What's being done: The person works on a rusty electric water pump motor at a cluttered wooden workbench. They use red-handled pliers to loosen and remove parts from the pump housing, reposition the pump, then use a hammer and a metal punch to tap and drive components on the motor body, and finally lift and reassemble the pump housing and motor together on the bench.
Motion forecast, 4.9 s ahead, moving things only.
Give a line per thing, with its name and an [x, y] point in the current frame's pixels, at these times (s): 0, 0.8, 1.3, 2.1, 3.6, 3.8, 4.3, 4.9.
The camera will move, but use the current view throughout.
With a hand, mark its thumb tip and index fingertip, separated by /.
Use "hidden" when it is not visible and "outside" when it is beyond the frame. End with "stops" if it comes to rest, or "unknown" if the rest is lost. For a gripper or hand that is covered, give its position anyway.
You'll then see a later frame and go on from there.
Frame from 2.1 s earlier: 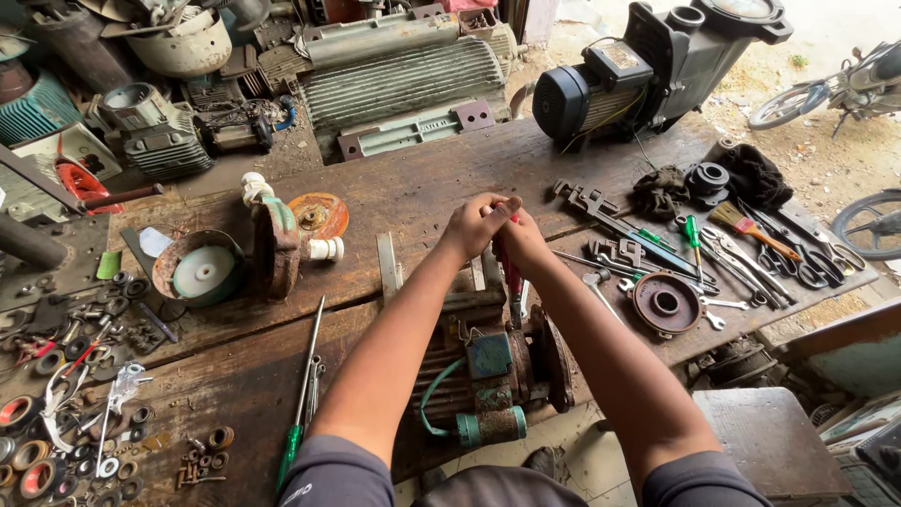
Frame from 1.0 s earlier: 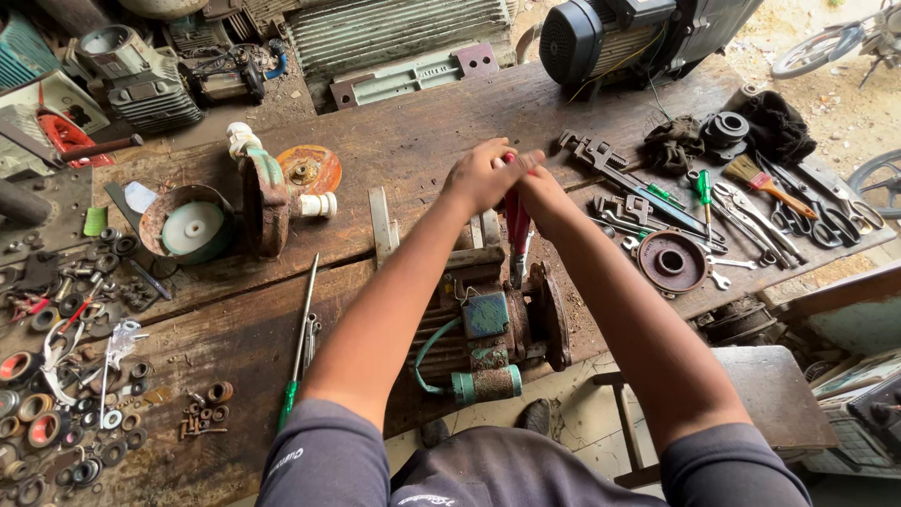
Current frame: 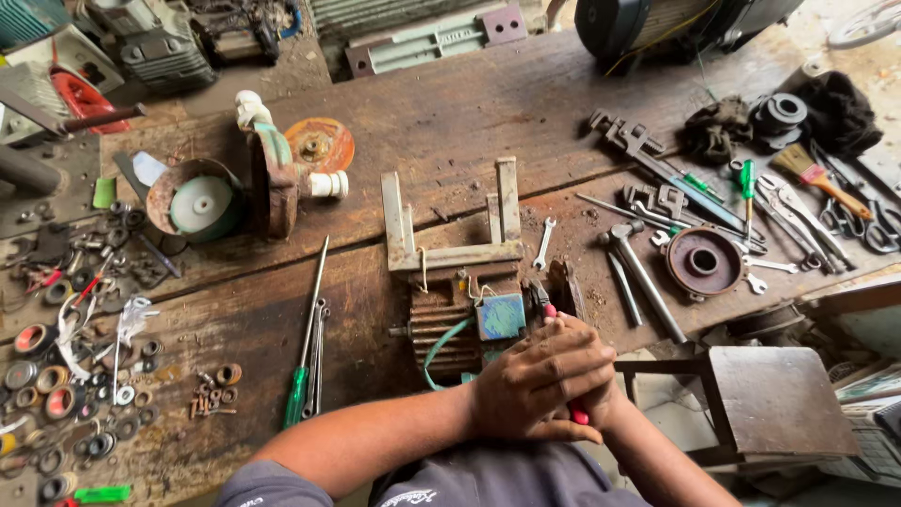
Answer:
red-handled pliers: [555, 335] [538, 226] [582, 353] [546, 225] [550, 220] [551, 225] [557, 233] [609, 350]
left hand: [599, 446]/[608, 368] [566, 147]/[532, 174] [603, 405]/[586, 317] [566, 146]/[543, 169] [574, 144]/[538, 147] [569, 151]/[557, 162] [586, 186]/[567, 162] [633, 409]/[626, 299]
right hand: [559, 383]/[566, 319] [530, 146]/[519, 164] [596, 307]/[549, 297] [535, 153]/[523, 168] [534, 146]/[520, 156] [530, 144]/[521, 157] [542, 171]/[542, 153] [619, 344]/[594, 294]

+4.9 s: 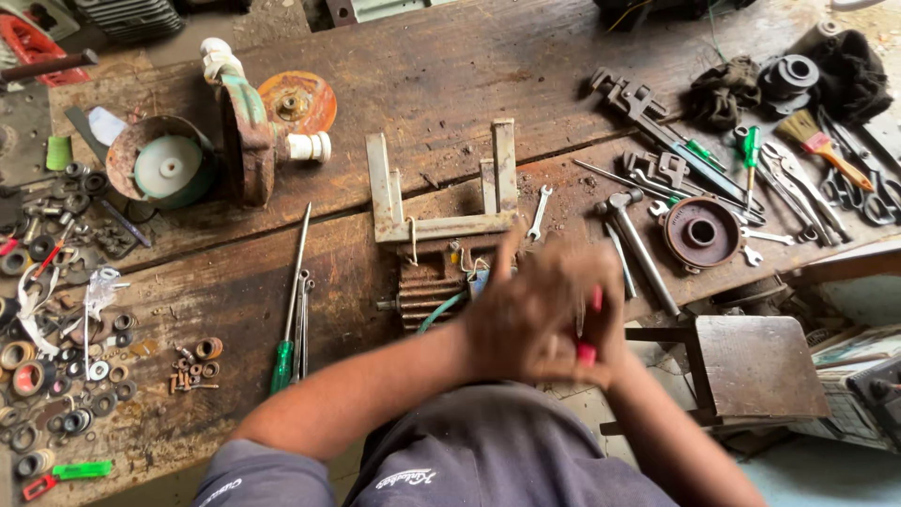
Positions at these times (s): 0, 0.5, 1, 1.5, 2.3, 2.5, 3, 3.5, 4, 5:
red-handled pliers: [583, 324] [532, 187] [539, 196] [553, 314] [533, 175] [533, 173] [549, 293] [544, 182] [527, 175] [546, 196]
left hand: [602, 386]/[602, 273] [553, 101]/[543, 101] [564, 126]/[548, 111] [601, 415]/[603, 338] [555, 87]/[552, 104] [554, 88]/[539, 92] [589, 394]/[592, 318] [585, 113]/[562, 78] [545, 79]/[542, 87] [598, 143]/[585, 84]
right hand: [594, 318]/[572, 266] [510, 106]/[501, 116] [515, 115]/[513, 110] [545, 347]/[547, 324] [506, 81]/[495, 99] [503, 75]/[496, 98] [545, 296]/[532, 269] [539, 111]/[534, 95] [501, 79]/[489, 87] [562, 131]/[545, 108]

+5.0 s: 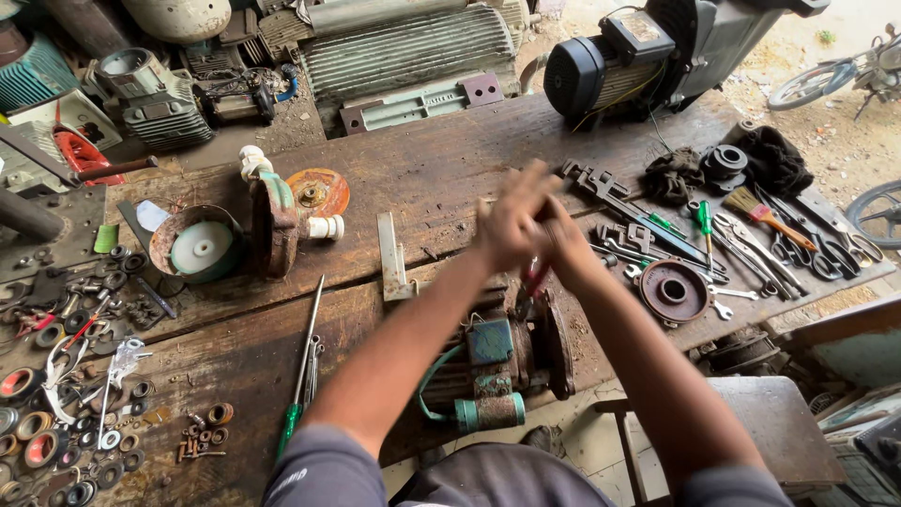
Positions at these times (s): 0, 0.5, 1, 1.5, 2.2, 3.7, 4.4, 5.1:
red-handled pliers: [534, 270] [519, 257] [555, 373] [533, 286] [515, 262] [523, 250] [519, 242] [563, 346]
left hand: [570, 226]/[556, 181] [532, 179]/[535, 183] [594, 435]/[598, 363] [574, 248]/[556, 181] [524, 182]/[527, 190] [542, 185]/[527, 181] [537, 239]/[526, 199] [601, 379]/[588, 274]
right hand: [541, 217]/[527, 200] [496, 178]/[489, 186] [556, 375]/[545, 324] [547, 236]/[537, 199] [484, 183]/[477, 192] [507, 188]/[501, 205] [500, 238]/[503, 202] [542, 359]/[567, 287]

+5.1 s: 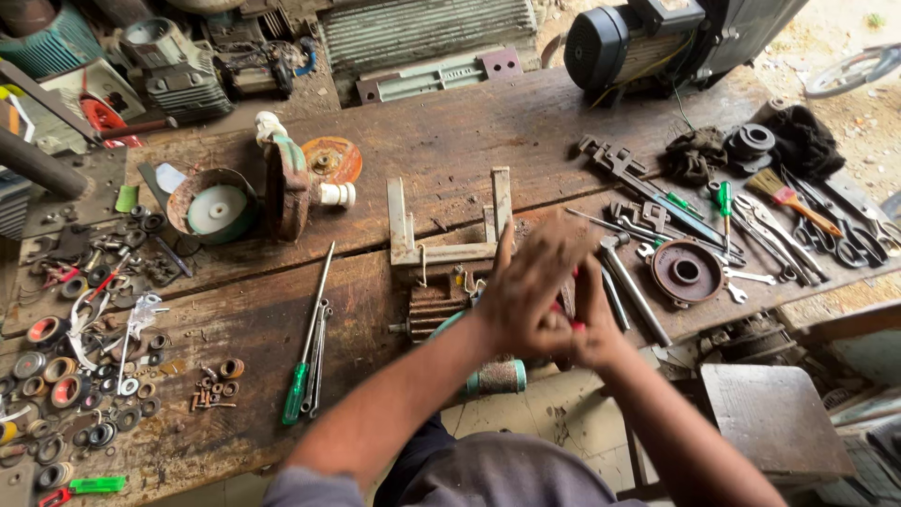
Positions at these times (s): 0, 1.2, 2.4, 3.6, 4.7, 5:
red-handled pliers: [565, 310] [548, 225] [535, 230] [576, 294] [533, 251] [560, 346]
left hand: [601, 343]/[594, 235] [563, 187]/[552, 130] [549, 169]/[551, 141] [601, 298]/[603, 226] [560, 210]/[562, 180] [579, 416]/[604, 332]
right hand: [543, 324]/[573, 252] [547, 184]/[551, 143] [531, 179]/[531, 159] [569, 299]/[574, 225] [525, 227]/[528, 192] [541, 354]/[560, 303]

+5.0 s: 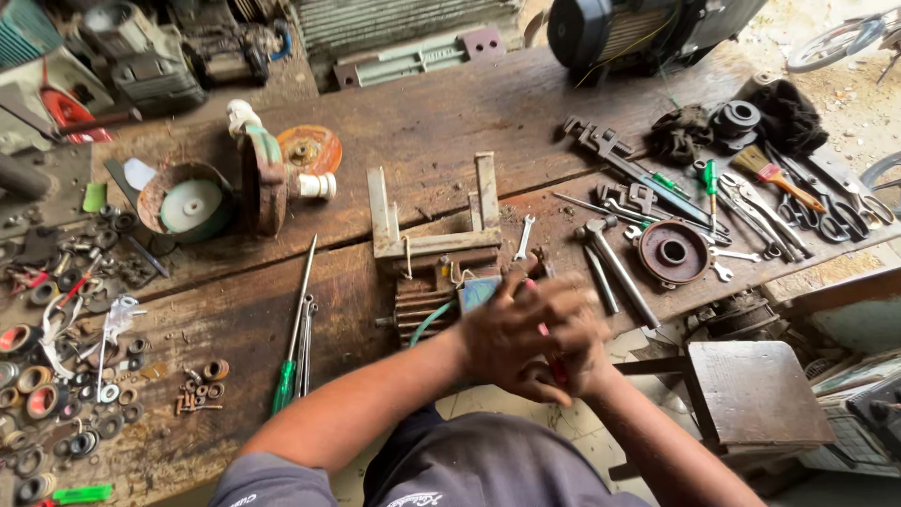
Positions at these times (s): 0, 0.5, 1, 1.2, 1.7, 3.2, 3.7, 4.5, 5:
red-handled pliers: [549, 335] [632, 336] [642, 366] [641, 383] [645, 291] [540, 319] [556, 227] [524, 211] [517, 214]
left hand: [570, 405]/[593, 319] [507, 257]/[506, 252] [499, 258]/[492, 262] [501, 262]/[498, 261] [533, 226]/[527, 214] [522, 346]/[579, 277] [536, 252]/[545, 170] [519, 146]/[534, 142] [515, 138]/[518, 133]
right hand: [530, 342]/[548, 291] [684, 327]/[722, 256] [681, 359]/[700, 289] [669, 375]/[686, 303] [670, 267]/[666, 203] [533, 332]/[539, 317] [551, 238]/[572, 166] [517, 157]/[512, 136] [506, 156]/[504, 144]

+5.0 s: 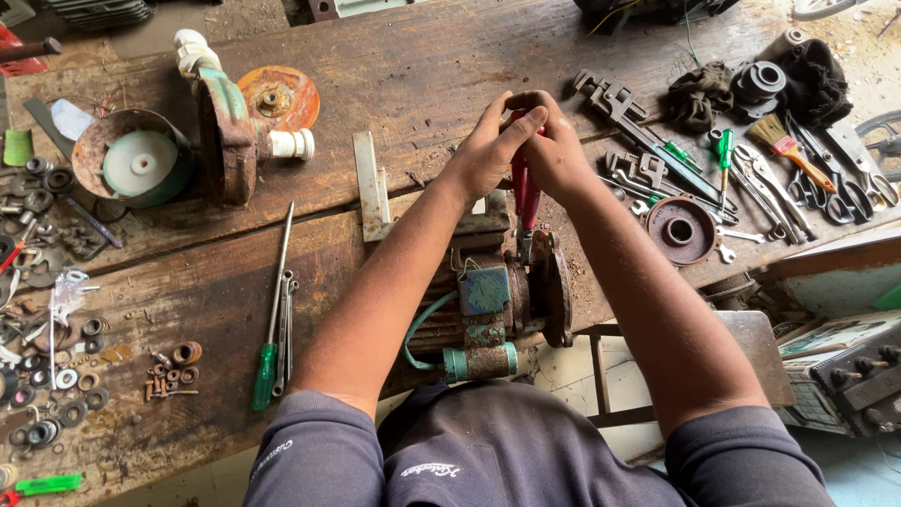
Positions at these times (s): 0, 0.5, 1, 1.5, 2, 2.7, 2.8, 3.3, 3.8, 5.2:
red-handled pliers: [525, 194] [527, 195] [529, 216] [567, 331] [573, 337] [527, 182] [524, 183] [525, 189] [558, 260] [517, 185]
left hand: [535, 112]/[531, 98] [542, 117]/[533, 98] [567, 156]/[554, 110] [600, 367]/[606, 294] [599, 379]/[607, 286] [517, 120]/[503, 94] [518, 133]/[506, 106] [515, 141]/[514, 109] [539, 252]/[585, 204] [501, 161]/[492, 122]
right hand: [517, 126]/[514, 109] [521, 131]/[518, 109] [521, 155]/[530, 126] [544, 322]/[542, 285] [572, 341]/[588, 320] [521, 107]/[510, 111] [514, 113]/[506, 123] [511, 123]/[503, 121] [552, 252]/[573, 214] [486, 103]/[495, 133]

